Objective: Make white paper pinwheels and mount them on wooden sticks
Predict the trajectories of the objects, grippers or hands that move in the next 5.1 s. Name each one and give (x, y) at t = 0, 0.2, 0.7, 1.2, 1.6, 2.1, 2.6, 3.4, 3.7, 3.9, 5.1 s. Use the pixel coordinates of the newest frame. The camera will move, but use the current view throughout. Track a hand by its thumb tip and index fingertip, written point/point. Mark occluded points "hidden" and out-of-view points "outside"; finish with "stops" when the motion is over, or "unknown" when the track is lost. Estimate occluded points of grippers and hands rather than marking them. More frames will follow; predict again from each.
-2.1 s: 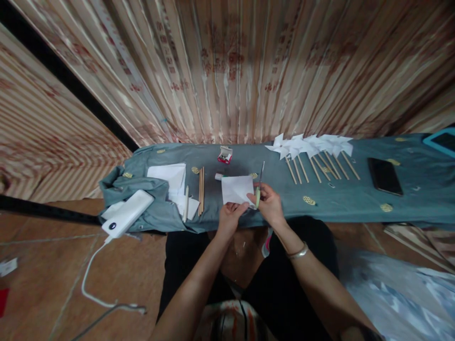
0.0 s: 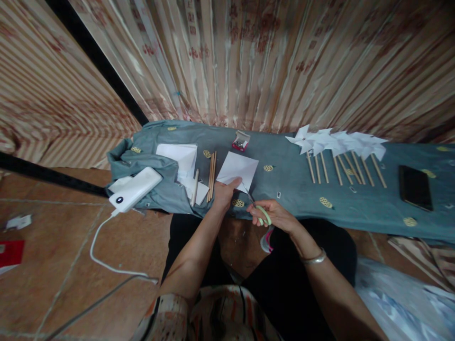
left hand: (243, 178)/(238, 173) (244, 178)/(238, 172) (242, 177)/(237, 173) (245, 181)/(240, 180) stops

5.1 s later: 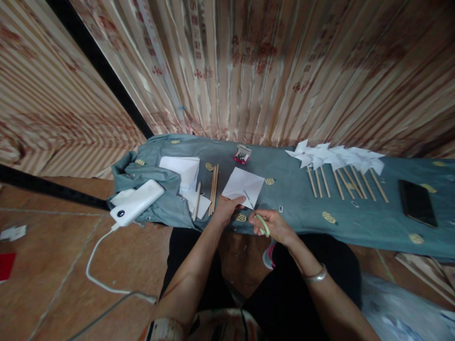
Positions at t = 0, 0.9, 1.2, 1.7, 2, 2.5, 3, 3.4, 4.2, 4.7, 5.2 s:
white paper square: (243, 188) (241, 185) (259, 203) (270, 194) (270, 186) (252, 187) stops
scissors with light green handle: (256, 213) (283, 216) (295, 201) (297, 193) (297, 190) (276, 196) (273, 224) (268, 223) stops
left hand: (248, 197)/(243, 196) (244, 195)/(242, 195) (248, 207)/(249, 204) (252, 194)/(252, 198) (248, 189)/(249, 192) (246, 183)/(246, 181) (243, 183)/(242, 180) (244, 183)/(244, 182) stops
right hand: (247, 221)/(250, 224) (279, 225)/(274, 222) (282, 207)/(279, 199) (279, 197)/(279, 191) (280, 191)/(280, 186) (269, 194)/(267, 202) (267, 230)/(261, 234) (260, 226)/(257, 230) stops

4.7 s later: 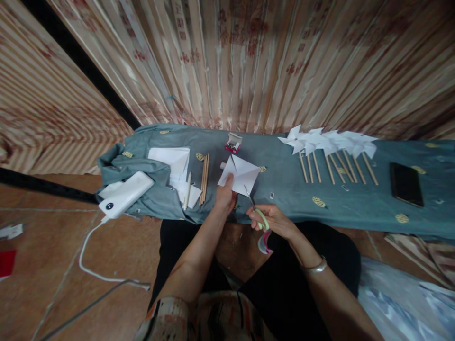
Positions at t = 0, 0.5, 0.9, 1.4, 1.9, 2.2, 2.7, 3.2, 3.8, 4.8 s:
scissors with light green handle: (256, 209) (255, 209) (254, 207) (254, 207) (253, 205) (253, 205) (252, 204) (252, 204) (252, 204) (286, 196)
right hand: (247, 217)/(247, 218) (246, 214)/(246, 216) (244, 214)/(247, 216) (244, 213)/(246, 216) (243, 211)/(246, 215) (243, 211)/(246, 214) (242, 211)/(247, 215) (242, 210)/(246, 214) (242, 210)/(247, 215) (279, 199)/(274, 199)

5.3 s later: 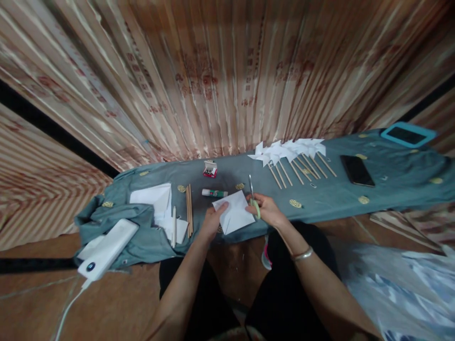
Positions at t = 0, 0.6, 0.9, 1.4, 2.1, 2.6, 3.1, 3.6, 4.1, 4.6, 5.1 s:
white paper square: (234, 211) (220, 202) (206, 201) (210, 201) (210, 200) (211, 200) (211, 200) (212, 201) (213, 202) stops
scissors with light green handle: (253, 200) (242, 198) (238, 211) (238, 227) (238, 226) (237, 226) (237, 226) (236, 225) (234, 225) stops
left hand: (228, 202)/(230, 205) (228, 207)/(221, 202) (214, 205)/(207, 200) (217, 207)/(212, 205) (218, 207)/(215, 205) (218, 207)/(215, 205) (217, 208)/(215, 203) (218, 208)/(217, 204) (219, 209)/(218, 206) stops
right hand: (243, 210)/(246, 202) (229, 202)/(235, 199) (230, 211)/(231, 219) (230, 236)/(239, 241) (228, 234)/(238, 241) (228, 234)/(238, 240) (228, 236)/(234, 238) (227, 235)/(234, 238) stops

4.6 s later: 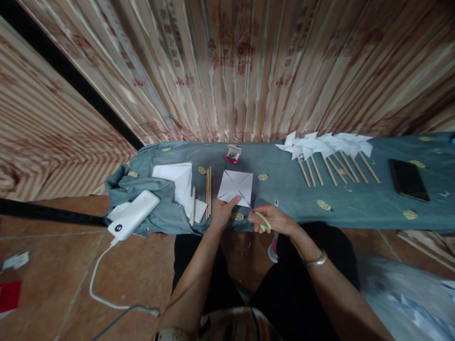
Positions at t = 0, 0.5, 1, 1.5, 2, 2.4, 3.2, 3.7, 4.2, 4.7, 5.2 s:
white paper square: (236, 188) (237, 188) (238, 188) (239, 188) (238, 188) (237, 187) (249, 190) (254, 201) stops
scissors with light green handle: (255, 212) (254, 212) (254, 211) (254, 211) (254, 211) (256, 213) (282, 188) (279, 184) (276, 183) (280, 181) (280, 181)
green and white glue stick: (238, 180) (238, 180) (238, 180) (238, 180) (238, 180) (238, 180) (238, 180) (238, 180) (228, 171) (258, 190) (279, 183)
white glue stick cap: (226, 176) (226, 176) (226, 176) (226, 176) (226, 176) (226, 176) (226, 176) (227, 177) (217, 177) (245, 195) (232, 186)
left hand: (242, 196)/(240, 193) (243, 197)/(240, 193) (244, 198)/(240, 194) (243, 198)/(240, 194) (244, 197)/(240, 193) (242, 196)/(238, 193) (255, 201)/(250, 197) (226, 186)/(228, 178) (223, 178)/(223, 171) (253, 201)/(248, 191) (231, 189)/(236, 180)
right hand: (246, 221)/(251, 224) (245, 220)/(250, 224) (244, 219)/(251, 223) (244, 220)/(251, 224) (243, 220)/(251, 223) (247, 222)/(252, 225) (281, 192)/(291, 186) (278, 189)/(285, 182) (273, 184)/(269, 183) (256, 188)/(255, 190) (272, 180)/(273, 185)

